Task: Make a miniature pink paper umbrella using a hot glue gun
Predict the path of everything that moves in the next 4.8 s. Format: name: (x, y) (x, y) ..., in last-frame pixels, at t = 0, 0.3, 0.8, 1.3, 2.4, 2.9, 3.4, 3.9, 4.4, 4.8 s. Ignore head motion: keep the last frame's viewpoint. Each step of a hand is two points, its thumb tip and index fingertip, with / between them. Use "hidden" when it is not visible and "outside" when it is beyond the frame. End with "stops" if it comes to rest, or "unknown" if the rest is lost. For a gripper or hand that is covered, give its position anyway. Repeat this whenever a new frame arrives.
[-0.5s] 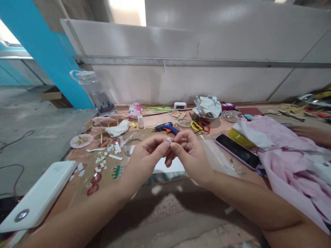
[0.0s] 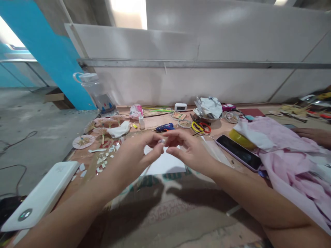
small white glue bottle: (142, 123) (142, 123) (141, 121) (145, 123) (171, 160) (165, 148) (167, 145) (182, 145) (181, 150) (180, 152)
thin wooden stick with white paper tip: (155, 156) (155, 148) hidden hidden hidden hidden (166, 157) (146, 158) (144, 155) (144, 152)
left hand: (161, 145)/(162, 148) (155, 142)/(156, 143) (142, 133)/(142, 134) (150, 133)/(151, 136) (174, 175)/(174, 179) (170, 163)/(165, 171) (170, 157)/(173, 162) (167, 154)/(168, 155) (168, 155)/(166, 154) (168, 154)/(165, 157)
right hand: (164, 148)/(163, 136) (164, 147)/(161, 138) (139, 114)/(139, 107) (145, 116)/(146, 119) (173, 153)/(178, 159) (180, 142)/(180, 144) (166, 160)/(157, 145) (170, 154)/(175, 151) (171, 156)/(172, 155) (171, 157)/(170, 154)

